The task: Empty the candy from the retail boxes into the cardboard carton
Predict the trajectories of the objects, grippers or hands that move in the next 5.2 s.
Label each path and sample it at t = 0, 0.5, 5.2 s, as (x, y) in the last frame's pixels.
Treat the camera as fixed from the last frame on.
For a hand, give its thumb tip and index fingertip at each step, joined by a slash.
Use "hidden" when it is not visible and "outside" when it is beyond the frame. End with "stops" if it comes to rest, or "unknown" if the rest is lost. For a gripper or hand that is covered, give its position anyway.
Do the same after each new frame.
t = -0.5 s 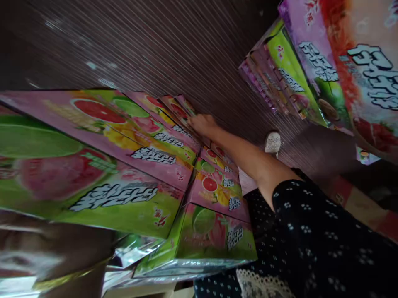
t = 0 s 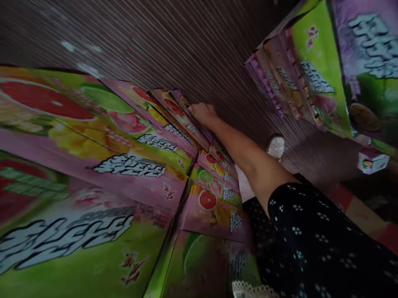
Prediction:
small pale green utility knife: hidden (251, 169) outside

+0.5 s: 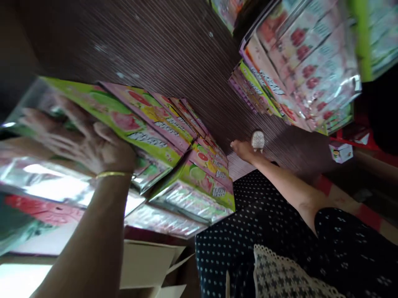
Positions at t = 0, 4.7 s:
small pale green utility knife: (232, 145) (168, 284)
left hand: (102, 128)/(44, 100) (158, 293)/(181, 268)
right hand: (232, 143)/(234, 146) (149, 297)/(156, 277)

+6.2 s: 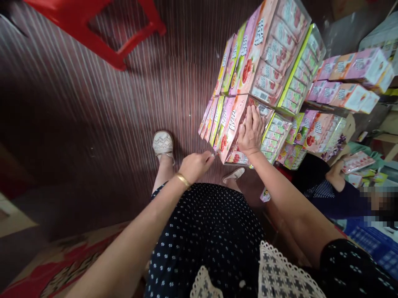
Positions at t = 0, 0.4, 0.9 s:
left hand: (211, 153)/(207, 158) (215, 141)/(212, 146) (210, 136)/(208, 140)

